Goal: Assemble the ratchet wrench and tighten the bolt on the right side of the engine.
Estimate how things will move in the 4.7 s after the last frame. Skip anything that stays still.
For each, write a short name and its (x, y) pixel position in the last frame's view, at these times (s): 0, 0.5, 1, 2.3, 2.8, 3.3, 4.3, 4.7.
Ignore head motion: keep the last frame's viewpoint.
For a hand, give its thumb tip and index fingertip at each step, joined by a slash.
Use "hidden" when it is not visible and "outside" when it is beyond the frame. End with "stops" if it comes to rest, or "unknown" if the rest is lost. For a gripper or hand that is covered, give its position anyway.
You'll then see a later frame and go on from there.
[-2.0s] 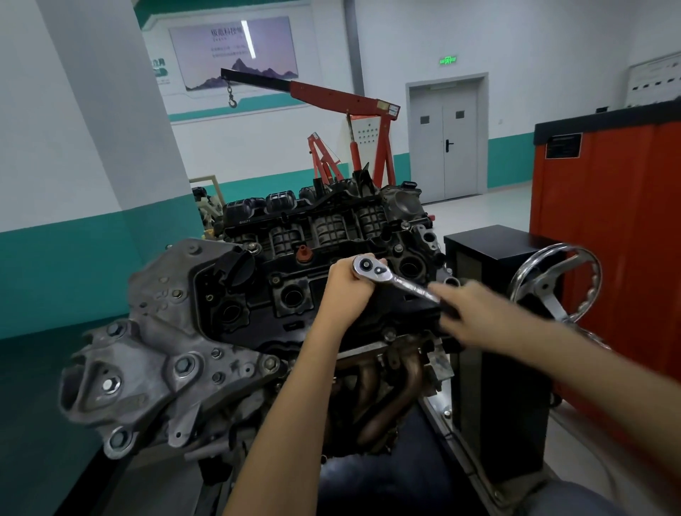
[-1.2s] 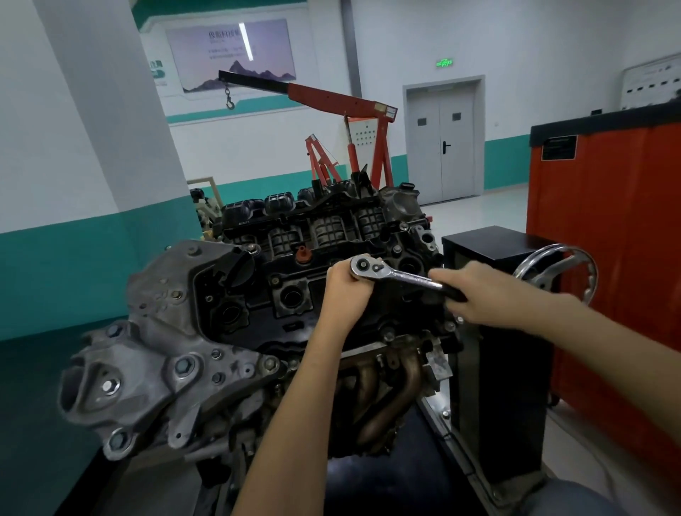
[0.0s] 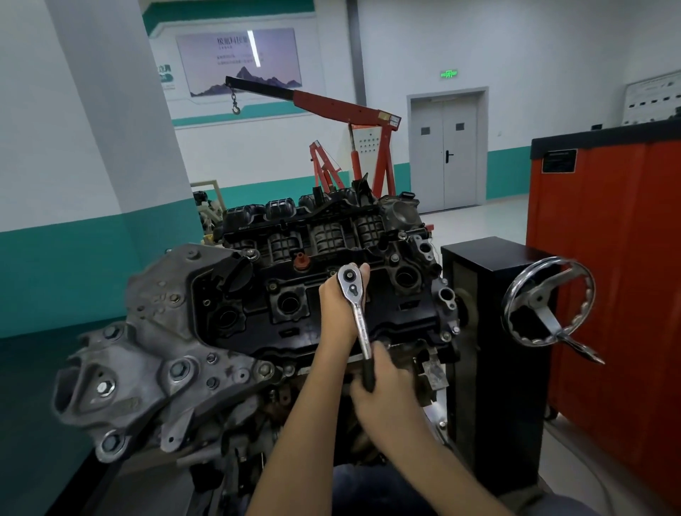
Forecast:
chrome ratchet wrench with black grip: (361, 325) (391, 287) (381, 319) (373, 324) (394, 289) (378, 319) (401, 285) (358, 326)
left hand: (368, 265)/(351, 287) (362, 273)/(376, 281) (371, 270)/(358, 291) (371, 267)/(361, 290) (366, 270)/(364, 286) (371, 269)/(355, 291) (364, 280)/(379, 278) (370, 268)/(349, 289)
right hand: (353, 377)/(352, 362) (426, 303)/(417, 291) (394, 370)/(385, 357) (372, 377)/(370, 363) (427, 303)/(420, 290) (392, 371)/(381, 356) (435, 300)/(426, 290) (348, 380)/(349, 356)

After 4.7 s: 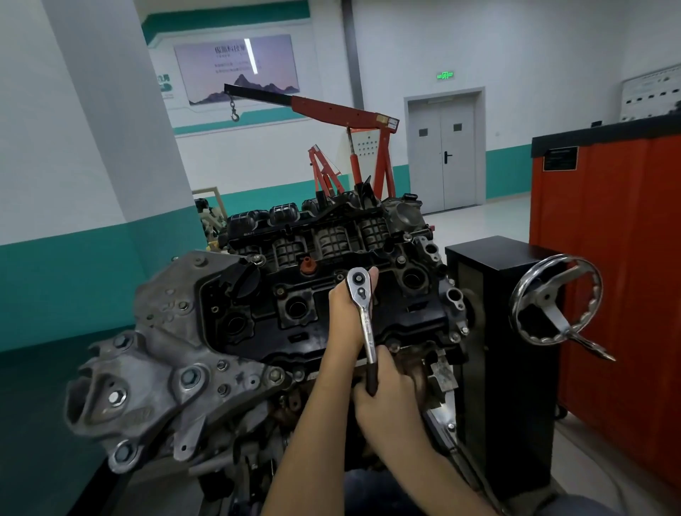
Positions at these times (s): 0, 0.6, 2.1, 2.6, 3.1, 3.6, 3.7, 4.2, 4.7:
chrome ratchet wrench with black grip: (367, 329) (387, 323) (384, 327) (409, 286) (383, 322) (386, 325) (374, 331) (399, 292) (389, 315)
left hand: (377, 270)/(357, 292) (379, 272)/(379, 301) (377, 276)/(377, 298) (371, 283)/(385, 289) (376, 271)/(358, 295) (377, 273)/(377, 291) (374, 272)/(368, 291) (369, 277)/(381, 281) (380, 272)/(368, 299)
right hand: (359, 383)/(359, 359) (396, 378)/(403, 369) (391, 381)/(394, 371) (443, 298)/(435, 290) (399, 375)/(393, 361) (398, 378)/(402, 371) (367, 387)/(364, 376) (438, 309)/(428, 296) (411, 363)/(404, 352)

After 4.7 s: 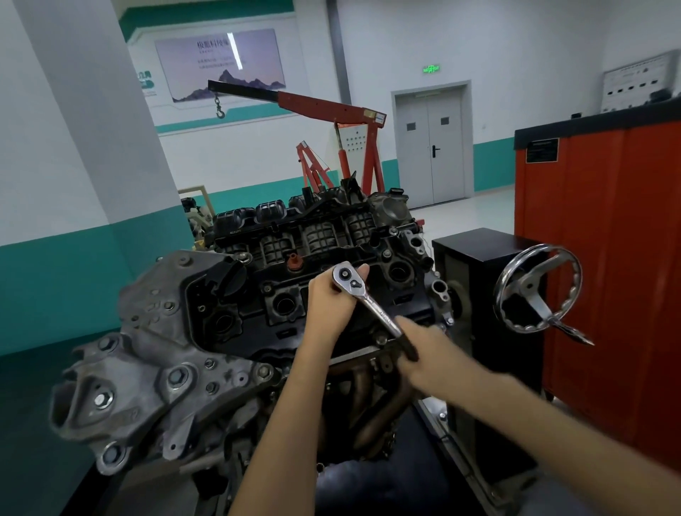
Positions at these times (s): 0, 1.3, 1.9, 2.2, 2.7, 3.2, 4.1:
chrome ratchet wrench with black grip: (376, 309) (359, 322) (385, 293) (356, 322) (383, 298) (396, 294) (391, 277)
left hand: (366, 266)/(355, 293) (362, 264)/(348, 289) (358, 271)/(364, 286) (362, 268)/(348, 286) (361, 269)/(350, 290) (366, 274)/(371, 288) (356, 275)/(367, 283)
right hand: (398, 355)/(391, 343) (358, 375)/(358, 363) (416, 325)/(409, 314) (350, 377)/(347, 356) (412, 333)/(410, 323) (433, 330)/(421, 322) (425, 283)/(414, 272)

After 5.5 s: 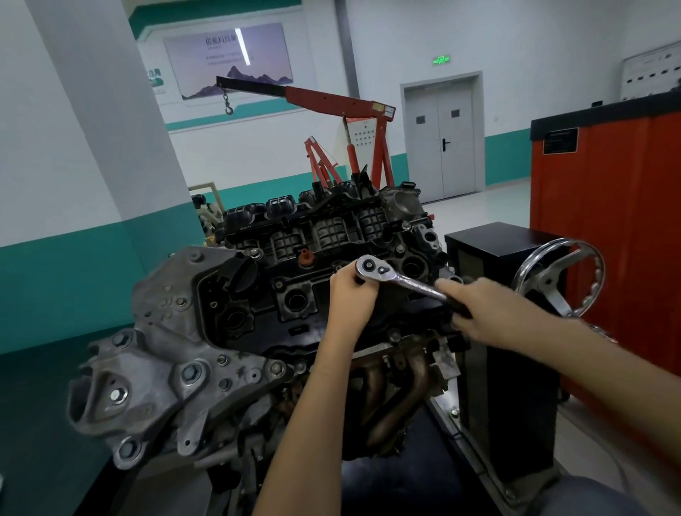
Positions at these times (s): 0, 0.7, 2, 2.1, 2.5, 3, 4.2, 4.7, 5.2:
chrome ratchet wrench with black grip: (412, 285) (396, 306) (369, 319) (369, 319) (403, 277) (403, 300) (390, 314) (411, 273) (375, 318)
left hand: (376, 271)/(390, 278) (378, 267)/(370, 286) (374, 262)/(363, 282) (374, 262)/(356, 285) (365, 272)/(378, 278) (376, 268)/(385, 282) (374, 268)/(368, 282) (373, 273)/(390, 275) (374, 262)/(362, 277)
right hand: (446, 315)/(427, 296) (424, 355)/(408, 338) (365, 375)/(366, 355) (367, 375)/(367, 352) (442, 290)/(433, 275) (434, 347)/(420, 333) (406, 368)/(405, 354) (447, 287)/(435, 274) (384, 375)/(379, 356)

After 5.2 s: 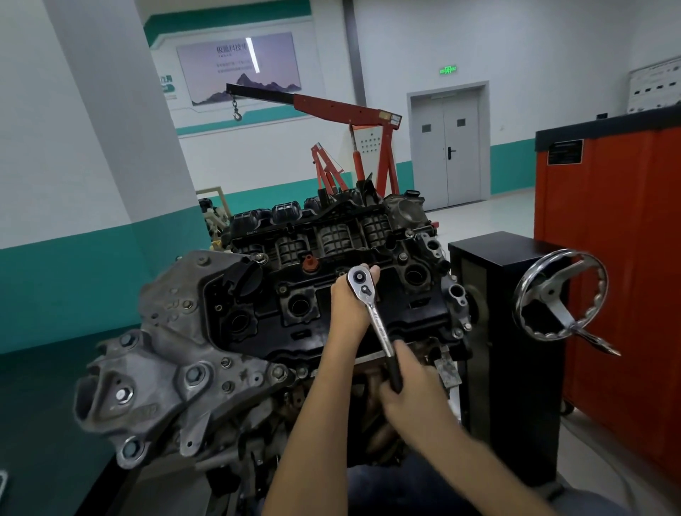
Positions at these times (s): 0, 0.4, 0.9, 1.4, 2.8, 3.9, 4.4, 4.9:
chrome ratchet wrench with black grip: (378, 325) (403, 293) (407, 305) (368, 328) (387, 321) (393, 312) (377, 324) (404, 288)
left hand: (377, 269)/(365, 284) (373, 277)/(383, 289) (378, 277)/(385, 292) (377, 268)/(360, 286) (378, 271)/(366, 292) (386, 269)/(369, 293) (379, 270)/(365, 288) (373, 274)/(381, 286)
right hand: (385, 381)/(381, 362) (440, 314)/(431, 295) (436, 342)/(424, 324) (361, 382)/(363, 362) (401, 372)/(401, 355) (418, 362)/(411, 347) (379, 384)/(388, 375) (432, 311)/(442, 314)

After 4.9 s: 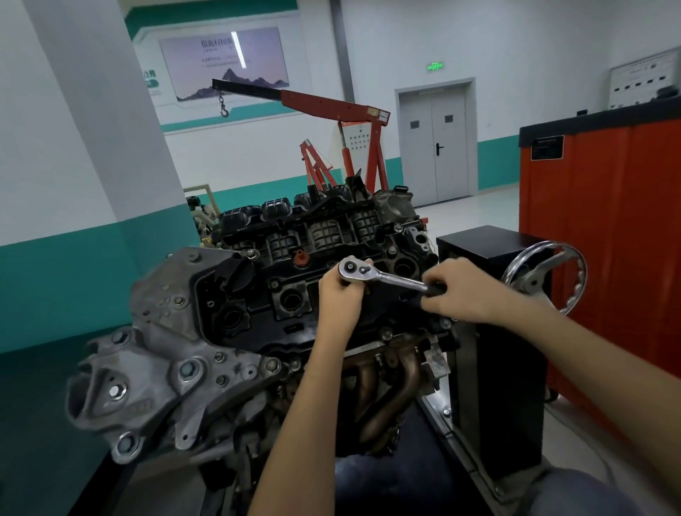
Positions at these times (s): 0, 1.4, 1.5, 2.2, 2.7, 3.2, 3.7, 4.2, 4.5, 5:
chrome ratchet wrench with black grip: (393, 280) (393, 293) (400, 277) (398, 288) (356, 317) (384, 281) (389, 304) (363, 316) (390, 298) (361, 317)
left hand: (362, 268)/(370, 278) (371, 268)/(367, 287) (365, 272)/(381, 279) (372, 270)/(377, 284) (366, 264)/(346, 279) (360, 266)/(358, 278) (371, 269)/(371, 285) (367, 263)/(349, 283) (370, 268)/(368, 284) (367, 263)/(354, 280)
right hand: (420, 302)/(429, 304) (417, 329)/(423, 329) (431, 296)/(436, 294) (427, 320)/(428, 317) (346, 367)/(351, 359) (419, 302)/(421, 295) (408, 348)/(400, 338) (359, 363)/(362, 350) (412, 338)/(402, 325) (351, 369)/(356, 364)

